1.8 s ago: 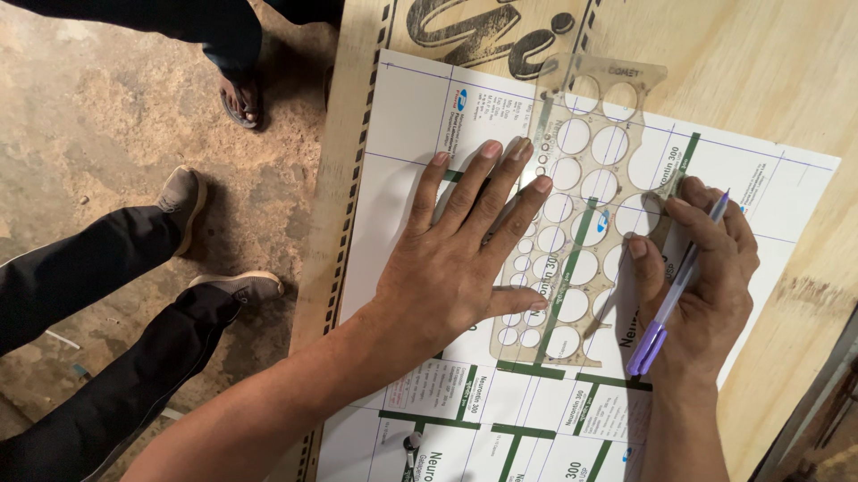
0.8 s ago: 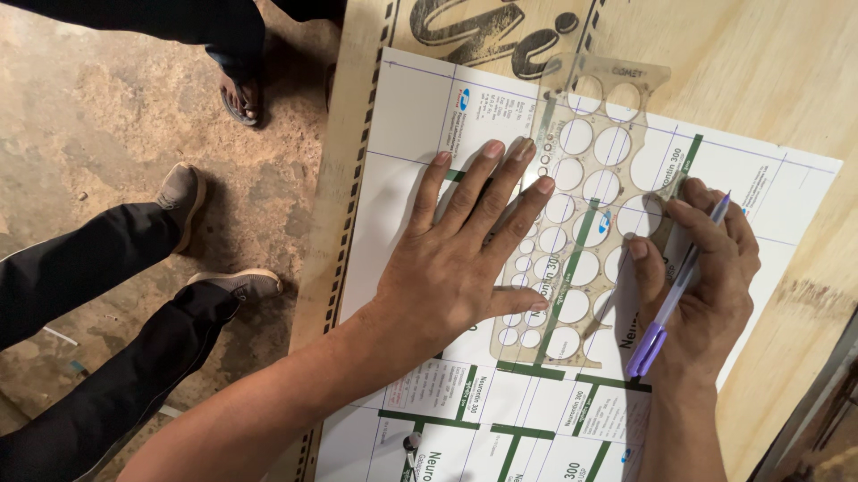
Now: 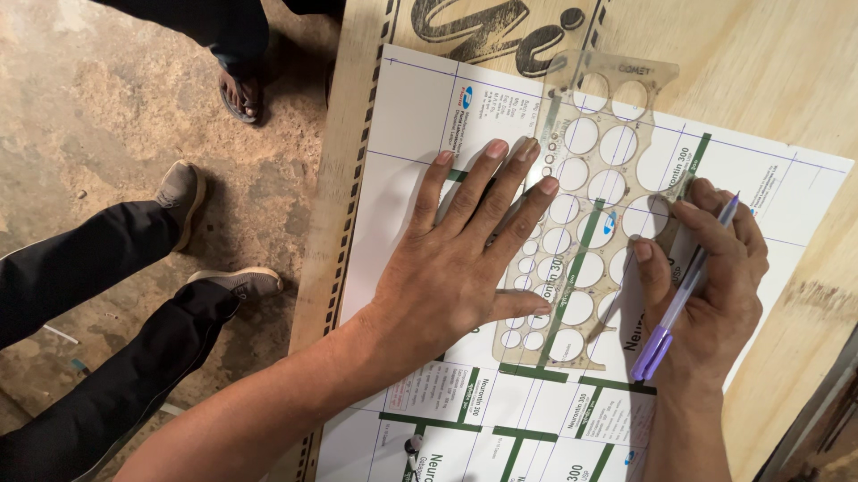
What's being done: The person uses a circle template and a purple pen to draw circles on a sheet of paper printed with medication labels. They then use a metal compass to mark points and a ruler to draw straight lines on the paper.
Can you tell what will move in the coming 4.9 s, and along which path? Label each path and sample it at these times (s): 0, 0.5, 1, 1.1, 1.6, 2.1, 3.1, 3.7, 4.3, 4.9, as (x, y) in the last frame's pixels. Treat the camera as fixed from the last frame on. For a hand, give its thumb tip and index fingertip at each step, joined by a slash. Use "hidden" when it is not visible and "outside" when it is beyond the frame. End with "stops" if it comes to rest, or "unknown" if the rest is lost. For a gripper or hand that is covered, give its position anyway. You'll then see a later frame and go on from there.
translucent circle template: (591, 217) (592, 219) (585, 222) (586, 222) (588, 221) (587, 223) (587, 250) (570, 332) (574, 328) (574, 326)
purple pen: (685, 288) (688, 291) (684, 307) (689, 290) (679, 282) (676, 283) (756, 356) (649, 430) (654, 425) (654, 422)
left hand: (550, 320)/(546, 182) (548, 323)/(546, 185) (544, 322)/(543, 185) (542, 322)/(543, 186) (544, 325)/(543, 185) (543, 324)/(544, 188) (542, 339)/(542, 208) (521, 431)/(525, 313) stops
right hand: (632, 242)/(679, 214) (634, 244)/(682, 215) (615, 248)/(625, 226) (604, 235)/(614, 219) (583, 232)/(590, 219) (582, 229)/(594, 214) (671, 289)/(669, 286) (602, 385)/(645, 365) (617, 373)/(648, 355) (616, 372)/(645, 355)

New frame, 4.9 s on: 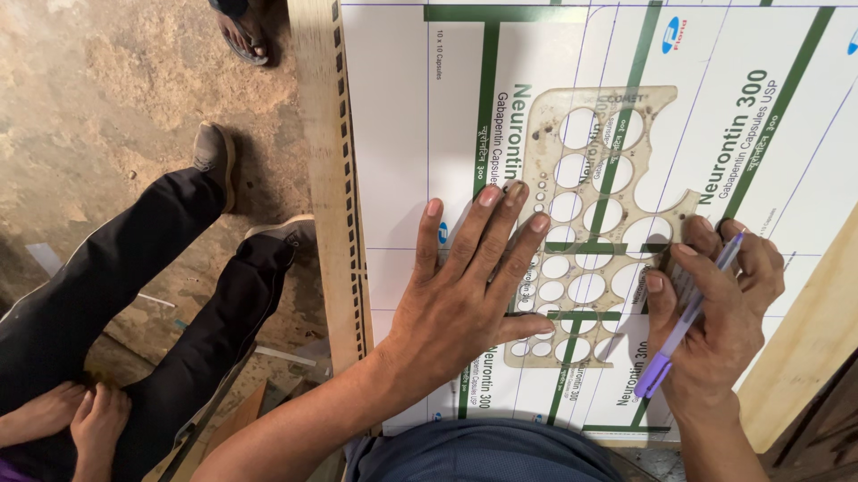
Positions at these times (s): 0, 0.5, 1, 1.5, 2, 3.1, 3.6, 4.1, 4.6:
translucent circle template: (595, 229) (596, 229) (598, 228) (596, 223) (598, 229) (578, 293) (587, 237) (675, 254) (675, 195)
purple pen: (689, 315) (688, 316) (691, 315) (762, 368) (687, 292) (760, 369) (759, 182) (836, 62) (810, 259)
printed medication label sheet: (587, 167) (587, 167) (587, 167) (587, 167) (587, 167) (587, 167) (570, 211) (577, 225) (569, 190)
left hand: (551, 337)/(538, 223) (553, 336)/(540, 223) (552, 337)/(540, 221) (549, 324)/(540, 214) (551, 328)/(544, 217) (559, 359)/(560, 272) (558, 320)/(550, 246) (622, 323)/(637, 225) (620, 294)/(617, 172)
right hand: (648, 269)/(678, 247) (647, 272)/(677, 248) (651, 267)/(679, 246) (701, 304)/(682, 253) (598, 262)/(598, 244) (745, 304)/(751, 295) (740, 144)/(753, 113) (786, 8)/outside (743, 225)/(802, 191)

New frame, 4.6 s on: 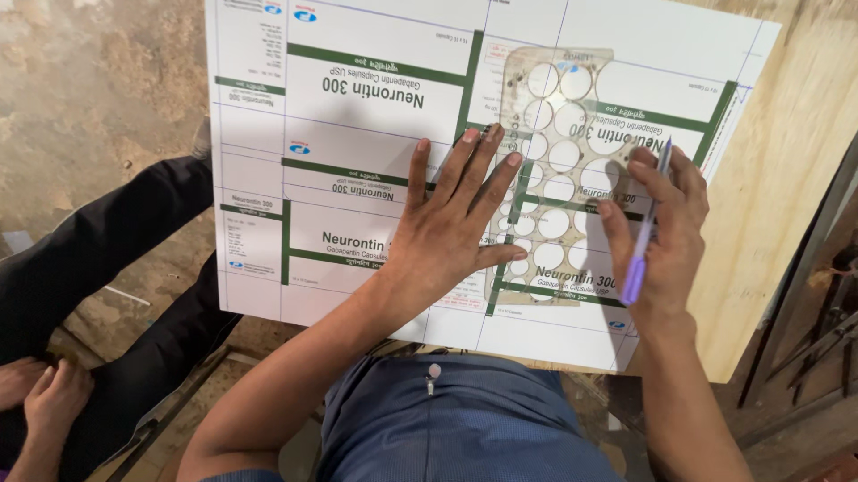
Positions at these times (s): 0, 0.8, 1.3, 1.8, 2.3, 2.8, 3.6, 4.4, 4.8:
translucent circle template: (556, 177) (552, 154) (553, 156) (553, 157) (552, 151) (552, 152) (552, 152) (550, 150) (543, 152)
purple pen: (648, 224) (640, 198) (639, 200) (639, 201) (637, 194) (617, 211) (610, 215) (620, 221) (739, 182)
printed medication label sheet: (469, 161) (453, 142) (453, 142) (453, 142) (453, 142) (453, 142) (453, 142) (453, 142) (448, 153)
right hand: (606, 201)/(636, 171) (598, 180)/(628, 153) (595, 180)/(626, 154) (594, 182)/(626, 156) (596, 177)/(630, 142) (552, 184)/(560, 171) (546, 178)/(557, 171) (569, 184)/(578, 182) (724, 136)/(715, 123)

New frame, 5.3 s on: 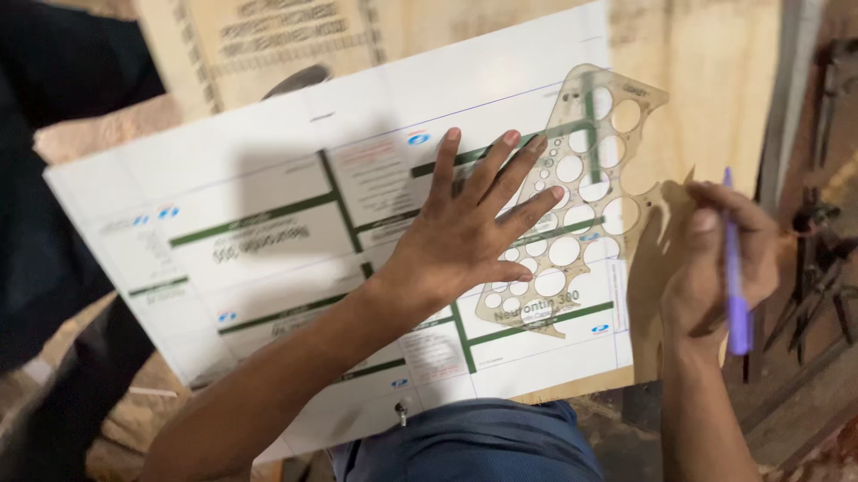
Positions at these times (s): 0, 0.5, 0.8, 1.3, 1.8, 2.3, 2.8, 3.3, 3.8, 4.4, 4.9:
translucent circle template: (574, 208) (586, 217) (589, 209) (593, 206) (594, 206) (594, 208) (595, 208) (593, 205) (595, 206) (599, 201) (601, 201)
purple pen: (733, 264) (671, 265) (674, 258) (676, 252) (678, 251) (677, 254) (677, 251) (673, 250) (676, 250) (686, 248) (676, 262)
printed medication label sheet: (382, 254) (393, 232) (389, 219) stops
left hand: (532, 289)/(560, 193) (546, 278)/(571, 172) (544, 277)/(577, 165) stops
right hand: (705, 213)/(715, 196) (632, 240)/(682, 206) (637, 234)/(683, 201) (641, 229)/(682, 196) (638, 228)/(682, 197) (638, 230)/(682, 197) (637, 229)/(679, 196) (634, 227)/(675, 200) (637, 228)/(679, 197) (648, 223)/(685, 192) (627, 223)/(630, 206)

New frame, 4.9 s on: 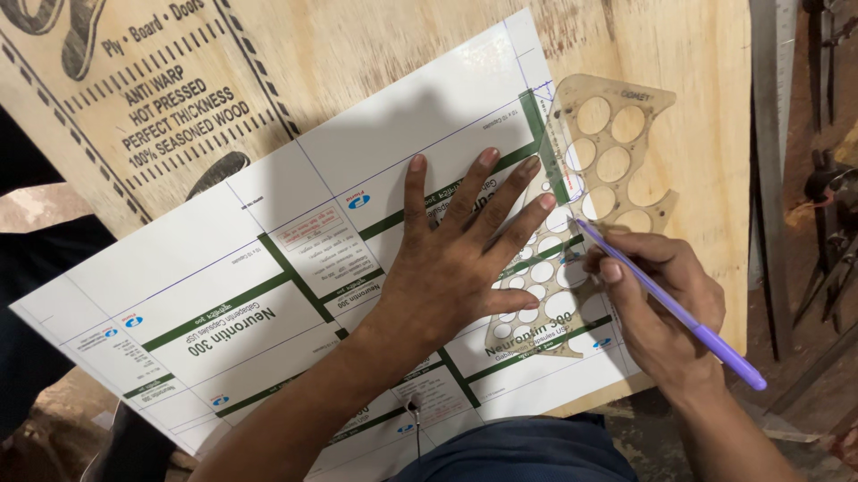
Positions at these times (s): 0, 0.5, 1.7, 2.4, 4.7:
translucent circle template: (590, 217) (592, 213) (613, 277) (737, 201) hidden
purple pen: (669, 304) (647, 296) (667, 352) (807, 256) hidden
printed medication label sheet: (358, 293) (358, 293) (348, 285) (402, 227) (338, 320)
left hand: (535, 318)/(547, 203) (537, 319)/(550, 205) (579, 368)/(586, 283) (192, 342)/(139, 320) (308, 338)/(305, 317)
right hand: (609, 262)/(613, 238) (589, 243)/(601, 229) (629, 322)/(651, 292) (753, 243)/(825, 214) unknown

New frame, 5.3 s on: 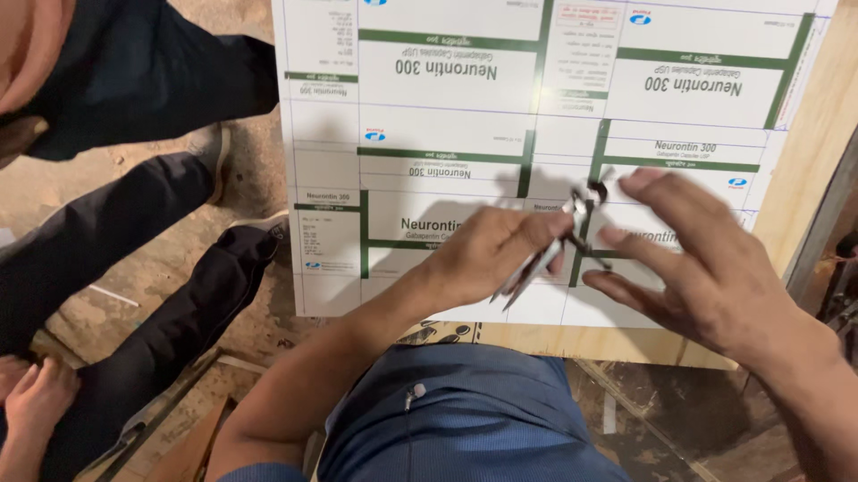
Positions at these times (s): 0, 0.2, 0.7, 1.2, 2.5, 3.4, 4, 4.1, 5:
metal compass: (556, 241) (536, 214) (545, 189) (555, 96) (547, 100) (566, 108) stops
left hand: (556, 225)/(572, 255) (528, 201)/(538, 250) (535, 189)/(547, 217) (554, 113)/(547, 112) (551, 114)/(544, 105) (555, 127)/(552, 108) (552, 125)/(548, 111) (552, 127)/(545, 114) (552, 128)/(541, 117)
right hand: (601, 286)/(615, 229) (609, 283)/(643, 220) (585, 201)/(594, 177) (596, 100)/(597, 89) (595, 117)/(601, 98) (583, 131)/(611, 110) (584, 123)/(599, 107) (581, 125)/(597, 106) (587, 123)/(591, 110)

